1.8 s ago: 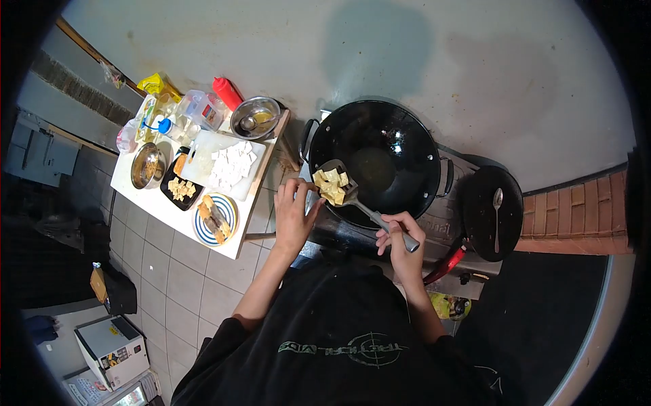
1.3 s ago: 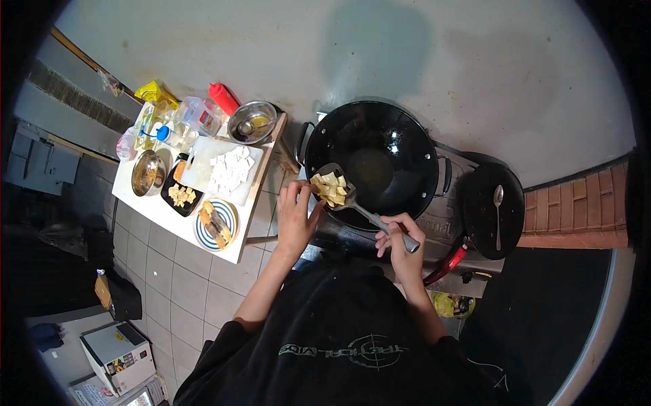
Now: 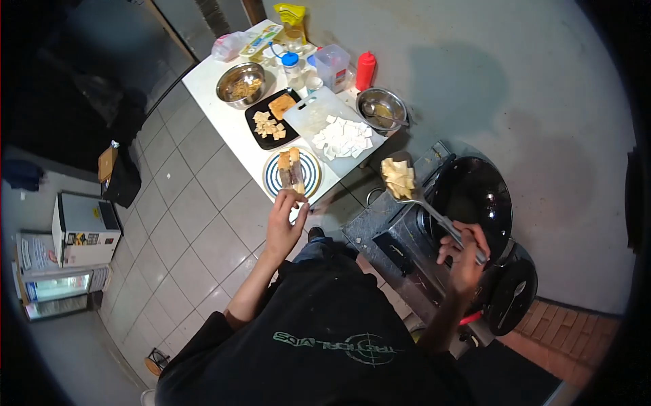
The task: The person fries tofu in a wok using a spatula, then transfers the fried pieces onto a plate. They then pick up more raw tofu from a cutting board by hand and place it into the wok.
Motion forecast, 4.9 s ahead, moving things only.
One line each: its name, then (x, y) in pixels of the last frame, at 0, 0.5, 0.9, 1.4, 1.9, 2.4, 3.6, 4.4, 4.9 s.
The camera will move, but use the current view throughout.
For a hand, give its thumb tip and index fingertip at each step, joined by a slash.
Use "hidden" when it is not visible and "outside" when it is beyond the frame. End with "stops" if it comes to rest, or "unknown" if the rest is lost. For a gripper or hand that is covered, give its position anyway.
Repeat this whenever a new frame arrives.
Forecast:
metal slotted spatula: (429, 208) (346, 193) (273, 145) (265, 120) (267, 108) (418, 179) (475, 245) (470, 243) (470, 236)
bunch of golden fried tofu pieces: (399, 177) (316, 173) (264, 139) (268, 126) stops
left hand: (307, 203)/(304, 199) (259, 200)/(256, 199) (209, 175)/(219, 168) (189, 162)/(197, 156) (201, 154)/(211, 150) (270, 157)/(281, 157) (332, 165)/(325, 160) (340, 133)/(341, 125) (335, 115)/(332, 114)
right hand: (467, 226)/(455, 223) (378, 197)/(367, 197) (284, 142)/(279, 144) (256, 127)/(256, 123) (254, 129)/(253, 121) (440, 219)/(427, 220) (488, 264)/(485, 262) (484, 278)/(487, 280) (508, 268)/(509, 272)

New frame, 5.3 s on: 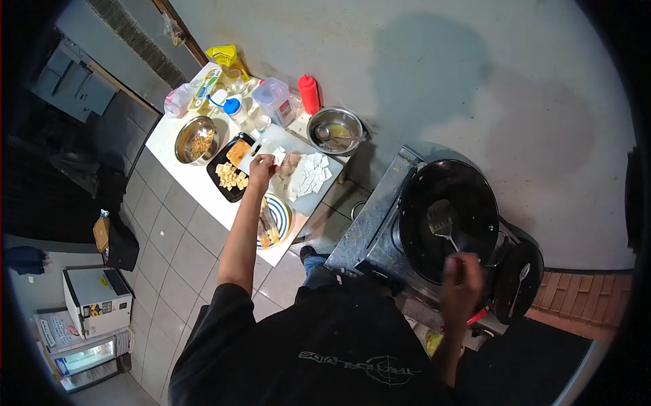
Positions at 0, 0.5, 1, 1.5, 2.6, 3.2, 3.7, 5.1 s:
handful of white raw tofu slices: (278, 156) (298, 182) (327, 201) (398, 242) (376, 274) (379, 274) (377, 274) (407, 281)
white square tofu slice: hidden hidden hidden hidden hidden (448, 233) (456, 205) (441, 203)
left hand: (272, 154)/(272, 154) (292, 175)/(292, 176) (320, 192)/(328, 186) (395, 239)/(398, 229) (380, 271)/(381, 263) (378, 267)/(382, 261) (377, 265)/(380, 261) (415, 278)/(417, 272)
right hand: (452, 257)/(453, 258) (311, 173)/(309, 167) (338, 188)/(332, 184) (410, 234)/(407, 230) (472, 215)/(469, 214) (457, 228)/(455, 226) (465, 197)/(463, 196) (421, 276)/(422, 274)

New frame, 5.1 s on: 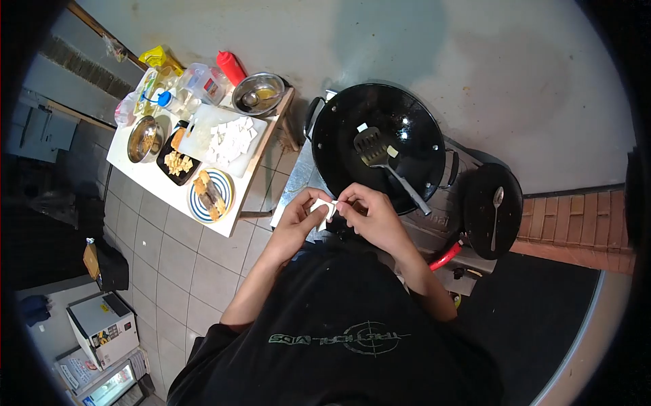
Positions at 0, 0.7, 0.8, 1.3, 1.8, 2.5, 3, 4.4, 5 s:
handful of white raw tofu slices: (323, 211) (313, 219) (311, 221) (321, 229) (331, 235) (317, 234) (315, 229) (308, 235) (326, 236)
left hand: (329, 205)/(332, 200) (314, 211)/(317, 207) (310, 212)/(313, 207) (320, 228)/(323, 208) (332, 234)/(338, 210) (321, 228)/(326, 213) (309, 217)/(311, 201) (308, 222)/(307, 206) (315, 210)/(327, 202)
right hand: (339, 204)/(342, 203) (385, 172)/(385, 168) (381, 171)/(381, 164) (351, 221)/(352, 211) (345, 228)/(348, 225) (375, 164)/(376, 161) (322, 233)/(325, 221) (407, 157)/(403, 156) (331, 239)/(327, 224)

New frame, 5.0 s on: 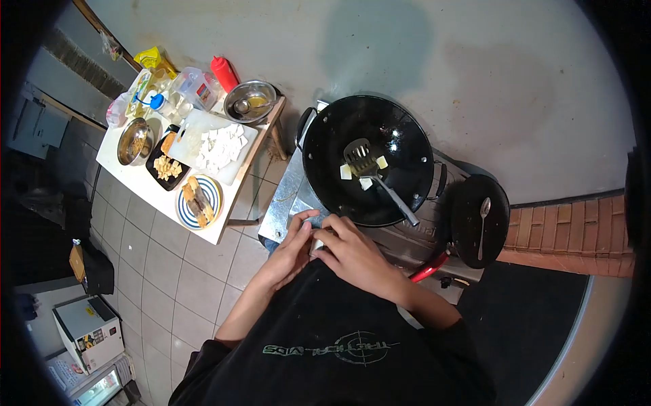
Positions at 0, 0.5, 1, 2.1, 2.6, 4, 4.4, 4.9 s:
left hand: (306, 219)/(317, 212) (303, 222)/(317, 216) (274, 222)/(295, 223) (225, 208)/(235, 209) (201, 158)/(196, 147) (206, 159)/(208, 143) stops
right hand: (321, 248)/(317, 233) (318, 247)/(317, 240) (350, 126)/(346, 127) (284, 212)/(282, 206) (236, 221)/(234, 217) (227, 218)/(226, 214) (230, 220)/(230, 217) (233, 224)/(231, 218)

